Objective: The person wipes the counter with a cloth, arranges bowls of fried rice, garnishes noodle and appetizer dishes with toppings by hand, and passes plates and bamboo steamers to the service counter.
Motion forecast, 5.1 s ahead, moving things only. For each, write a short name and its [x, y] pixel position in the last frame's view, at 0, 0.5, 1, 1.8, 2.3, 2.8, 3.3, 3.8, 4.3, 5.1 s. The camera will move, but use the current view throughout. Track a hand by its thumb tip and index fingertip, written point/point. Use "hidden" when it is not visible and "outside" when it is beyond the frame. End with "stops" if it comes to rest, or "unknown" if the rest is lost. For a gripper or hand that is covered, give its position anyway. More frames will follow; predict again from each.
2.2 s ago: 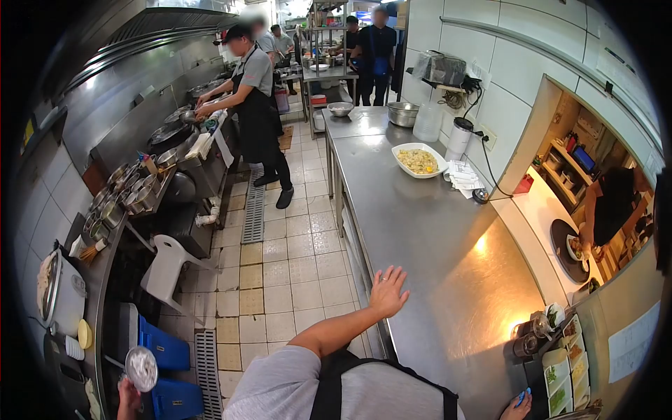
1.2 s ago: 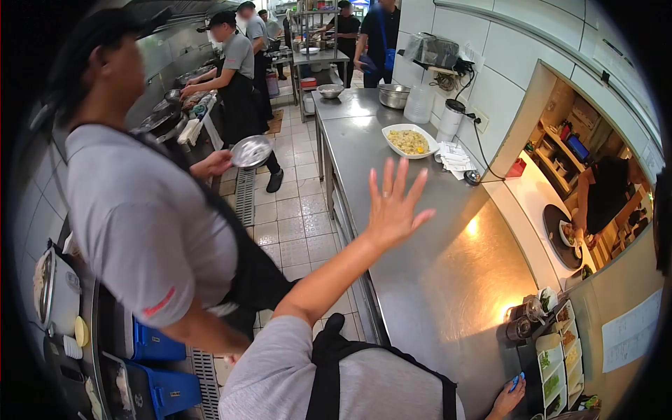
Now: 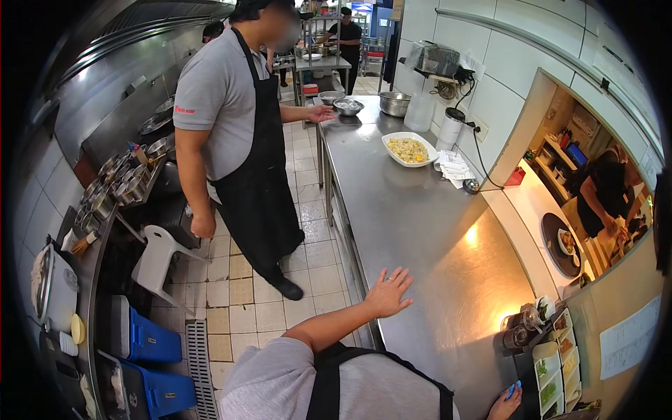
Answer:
blue cloth: [512, 391] [513, 390] [513, 390] [512, 390] [513, 389] [514, 389] [496, 391] [494, 390] [499, 392] [502, 391]

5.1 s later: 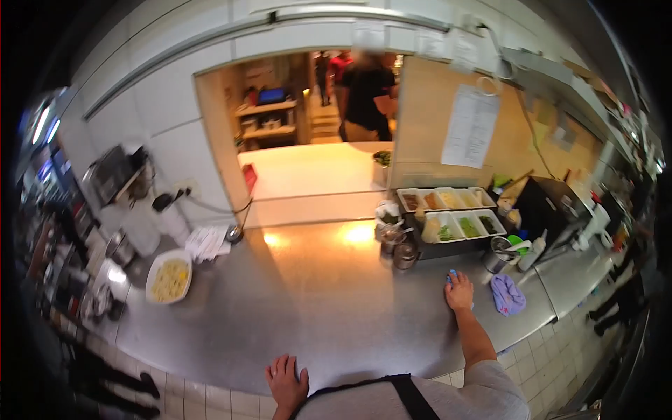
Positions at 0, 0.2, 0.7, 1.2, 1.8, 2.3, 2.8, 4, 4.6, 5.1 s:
blue cloth: [452, 277] [451, 275] [451, 278] [451, 277] [452, 276] [451, 277] [450, 274] [450, 278] [453, 272] [388, 287]
left hand: [306, 370]/[295, 358] [302, 370]/[291, 359] [300, 370]/[289, 358] [299, 369]/[288, 357] [299, 369]/[288, 357] [240, 267]/[226, 257] [227, 253]/[213, 244] [251, 271]/[238, 265] [252, 272]/[238, 264] unknown
right hand: [450, 284]/[453, 273] [449, 283]/[451, 272] [450, 282]/[451, 272] [451, 283]/[452, 272] [451, 283]/[452, 272] [449, 283]/[450, 273] [449, 284]/[451, 272] [449, 284]/[453, 271] [451, 278]/[455, 265] [395, 294]/[386, 283]

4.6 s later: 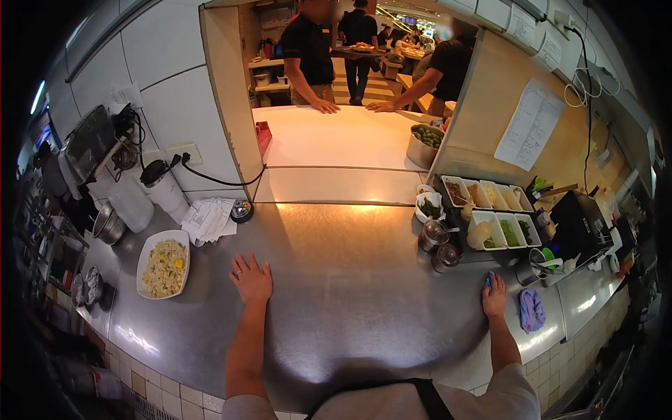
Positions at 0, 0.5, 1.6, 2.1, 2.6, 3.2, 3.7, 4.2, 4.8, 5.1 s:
blue cloth: [489, 281] [427, 296] [454, 307] [473, 281] [471, 285] [473, 282] stops
right hand: [487, 288]/[493, 274] [433, 304]/[426, 291] [454, 314]/[455, 298] [470, 289]/[474, 273] [464, 289]/[469, 274] stops

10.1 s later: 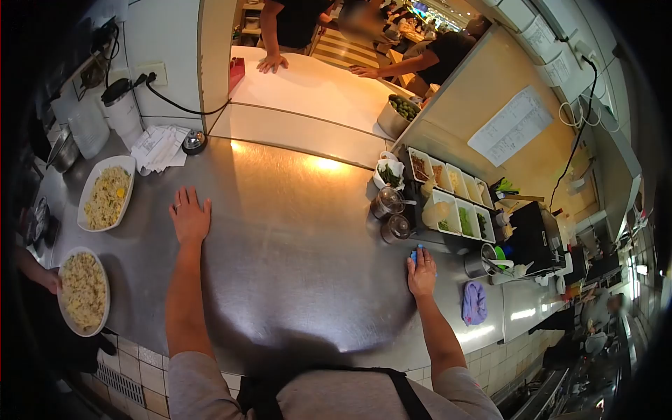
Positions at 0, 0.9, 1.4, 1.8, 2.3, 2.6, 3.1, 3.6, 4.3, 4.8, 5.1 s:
blue cloth: [416, 255] [418, 256] [417, 259] [416, 256] [403, 319] [403, 309] [436, 307] stops
round white bowl of fried rice: [128, 354] [128, 354] [128, 354] [128, 354] [142, 351] [254, 382] [440, 337] [441, 317] [419, 325] [408, 326] [398, 325]
white plastic rice paddle: [499, 262] [499, 262] [499, 262] [499, 262] [499, 262] [499, 262] [499, 262] [495, 259] [493, 273] [417, 284] [405, 305]
left hand: [205, 203]/[189, 189] [222, 302]/[212, 290] [226, 255]/[213, 244] [177, 321]/[165, 323] [146, 316]/[141, 308] [214, 354]/[210, 342] [351, 345]/[346, 334] [347, 324]/[340, 314] [360, 333]/[357, 322] [357, 334]/[356, 322] [347, 324]/[348, 318]
right hand: [410, 260]/[421, 248] [411, 260]/[422, 248] [415, 257]/[424, 247] [415, 260]/[418, 247] [406, 328]/[405, 310] [408, 316]/[404, 305] [476, 285]/[476, 281] [498, 264]/[500, 259] [491, 297]/[494, 287] [430, 304]/[426, 292] [421, 323]/[415, 311]

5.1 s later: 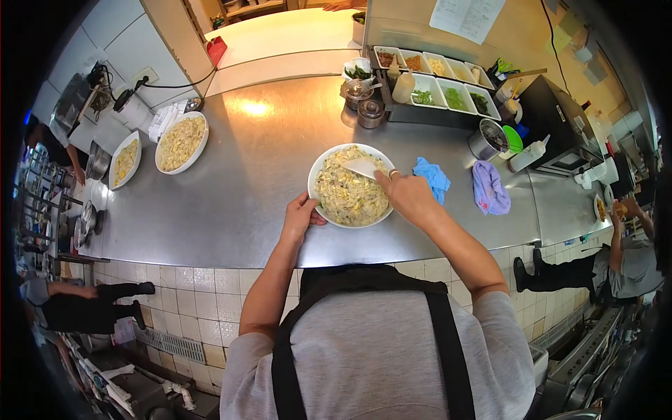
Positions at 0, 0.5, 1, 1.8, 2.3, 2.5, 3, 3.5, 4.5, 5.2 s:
blue cloth: [432, 178] [432, 178] [432, 178] [432, 178] [432, 178] [432, 178] [432, 178] [432, 178] [339, 162] [399, 217]
round white bowl of fried rice: [353, 186] [345, 186] [339, 183] [340, 184] [342, 181] [344, 179] [348, 179] [348, 179] [336, 208] [344, 192]
white plastic rice paddle: [364, 168] [336, 169] [356, 177] [372, 171] [375, 182] [365, 196] [487, 138] [495, 130] [501, 141] [501, 141]
left hand: [317, 200]/[321, 196] [314, 201]/[317, 188] [324, 213]/[318, 199] [311, 207]/[309, 192] [331, 213]/[329, 206] [311, 200]/[310, 193] [324, 149]/[323, 151] [314, 223]/[302, 216] [309, 173]/[313, 173] [296, 196]/[295, 193]
right hand: [390, 189]/[381, 175] [371, 180]/[354, 170] [388, 209]/[374, 187] [402, 199]/[392, 177] [391, 216]/[389, 190] [385, 229]/[384, 201] [491, 161]/[491, 144] [495, 127]/[495, 125] [341, 162]/[316, 161] [405, 214]/[391, 194]

